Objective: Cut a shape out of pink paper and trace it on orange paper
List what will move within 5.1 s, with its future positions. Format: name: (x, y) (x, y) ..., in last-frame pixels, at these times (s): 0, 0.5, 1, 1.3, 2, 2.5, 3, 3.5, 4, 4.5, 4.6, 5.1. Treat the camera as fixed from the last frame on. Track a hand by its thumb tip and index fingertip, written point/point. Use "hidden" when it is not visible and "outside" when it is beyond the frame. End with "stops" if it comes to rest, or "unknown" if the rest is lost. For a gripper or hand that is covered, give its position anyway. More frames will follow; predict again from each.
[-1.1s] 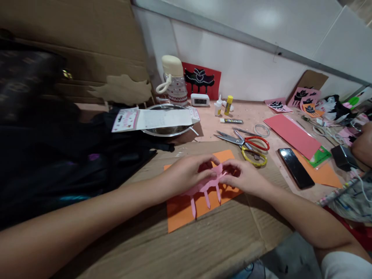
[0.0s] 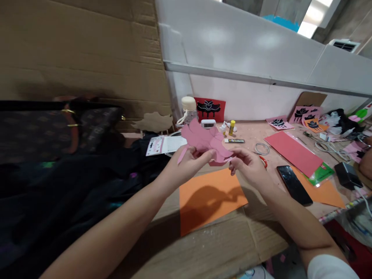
pink paper cutout: (206, 142) (209, 153) (216, 150) (221, 148) (215, 147) (214, 148) (215, 149) (215, 149) (214, 150) (214, 150) (212, 147) (207, 143)
left hand: (216, 151)/(207, 164) (217, 161)/(211, 171) (218, 158)/(217, 165) (227, 169)/(224, 170) (222, 166)/(221, 169) (221, 167)/(219, 171) (222, 168)/(220, 172) (223, 167)/(223, 169) (223, 169)/(222, 172) (222, 167)/(216, 173) (222, 166)/(219, 169) (220, 163)/(216, 170)
right hand: (225, 160)/(225, 155) (223, 171)/(222, 172) (224, 166)/(227, 170) (226, 163)/(229, 167) (220, 173)/(222, 172) (222, 169)/(225, 171) (222, 169)/(224, 171) (222, 168)/(225, 171) (224, 167)/(225, 172) (225, 168)/(224, 169) (229, 166)/(228, 165) (243, 169)/(240, 170)

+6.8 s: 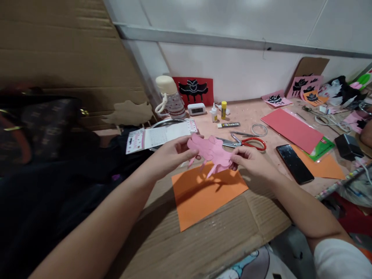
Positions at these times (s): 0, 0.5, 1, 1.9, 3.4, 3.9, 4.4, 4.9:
pink paper cutout: (210, 151) (208, 145) (207, 144) (205, 142) (209, 195) (201, 197) stops
left hand: (204, 151)/(203, 150) (203, 151)/(198, 152) (202, 149)/(197, 151) (202, 149)/(196, 146) (209, 179)/(211, 173) (207, 182)/(212, 177) (205, 179)/(211, 173) (204, 178)/(212, 177)
right hand: (227, 156)/(229, 162) (230, 147)/(231, 157) (229, 148)/(230, 156) (230, 146)/(231, 152) (213, 170)/(218, 174) (213, 174)/(215, 177) (213, 178)/(212, 174) (212, 176)/(217, 177)

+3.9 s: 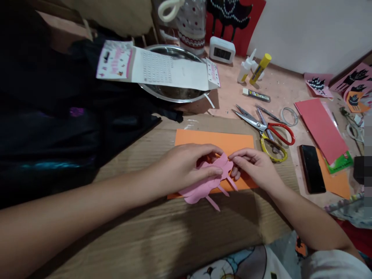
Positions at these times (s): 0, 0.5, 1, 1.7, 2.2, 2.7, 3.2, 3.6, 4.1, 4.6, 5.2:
pink paper cutout: (207, 181) (209, 178) (207, 178) (209, 178) (209, 173) (205, 178) (207, 176) (207, 176) (212, 166) (210, 170) (211, 170)
left hand: (219, 166)/(222, 158) (218, 160)/(223, 153) (217, 160)/(224, 158) (218, 159)/(224, 156) (219, 159)/(222, 162) (218, 158)/(220, 163) (218, 156)/(218, 160) (219, 157)/(219, 161) (218, 155)/(220, 149) (216, 153)/(222, 153) (217, 152)/(221, 152)
right hand: (231, 158)/(228, 161) (230, 165)/(226, 156) (231, 163)/(233, 162) (233, 161)/(231, 161) (233, 168)/(238, 166) (229, 163)/(232, 161) (232, 163)/(232, 162) (232, 160)/(232, 160) (235, 152)/(239, 155) (233, 156)/(234, 155) (234, 157)/(233, 157)

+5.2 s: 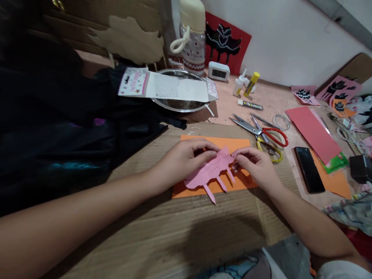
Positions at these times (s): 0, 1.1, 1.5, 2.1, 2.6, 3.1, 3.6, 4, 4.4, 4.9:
pink paper cutout: (212, 169) (211, 169) (211, 171) (211, 171) (210, 171) (223, 169) (223, 169) (223, 169) (217, 169) (210, 181)
left hand: (217, 153)/(220, 154) (215, 154)/(219, 155) (216, 156)/(220, 157) (216, 157)/(221, 158) (216, 157)/(220, 157) (222, 169)/(220, 164) (219, 176)/(225, 162) (220, 175)/(224, 159) (215, 182)/(212, 157) (214, 165)/(212, 165)
right hand: (232, 155)/(231, 157) (229, 159)/(230, 155) (229, 159)/(229, 161) (228, 159)/(229, 162) (228, 160)/(228, 165) (239, 165)/(232, 163) (236, 169)/(228, 165) (236, 169)/(228, 166) (235, 169)/(228, 166) (247, 156)/(243, 150)

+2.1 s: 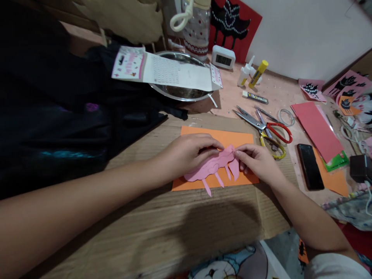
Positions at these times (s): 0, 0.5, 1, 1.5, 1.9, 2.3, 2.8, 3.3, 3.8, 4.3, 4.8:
pink paper cutout: (212, 165) (212, 165) (225, 164) (224, 163) (225, 163) (218, 163) (211, 175) (216, 171) (224, 174) (247, 124) (238, 122)
left hand: (218, 151)/(223, 152) (218, 151)/(222, 151) (224, 164)/(222, 158) (220, 170)/(226, 157) (222, 169)/(226, 153) (216, 176)/(214, 151) (215, 158)/(214, 159) (216, 176)/(212, 163) (232, 167)/(223, 170) (267, 98)/(253, 116) (259, 90)/(245, 108)
right hand: (231, 153)/(232, 157) (231, 154)/(230, 159) (241, 160)/(235, 158) (238, 164)/(230, 159) (238, 164)/(229, 160) (237, 164)/(229, 160) (250, 151)/(246, 145) (246, 152)/(242, 146) (236, 168)/(233, 168) (267, 140)/(270, 124) (263, 139)/(265, 121)

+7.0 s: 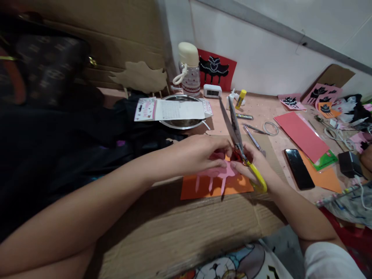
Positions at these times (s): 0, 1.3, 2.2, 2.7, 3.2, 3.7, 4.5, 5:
pink paper cutout: (216, 169) (236, 131) (228, 121) (230, 125) (231, 127) (233, 140) (231, 127) (232, 128)
red and yellow handled scissors: (241, 149) (266, 137) (259, 140) stops
left hand: (223, 163)/(226, 159) (241, 150)/(234, 153) (233, 141)/(220, 150) (234, 143)/(224, 151) (234, 145)/(232, 148) (233, 145)/(232, 151) (235, 145)/(230, 151) (239, 151)/(235, 153)
right hand: (228, 163)/(231, 153) (247, 144)/(254, 136) (239, 151)/(246, 141) (238, 150)/(246, 141) (238, 149)/(244, 139) (239, 149)/(245, 141) stops

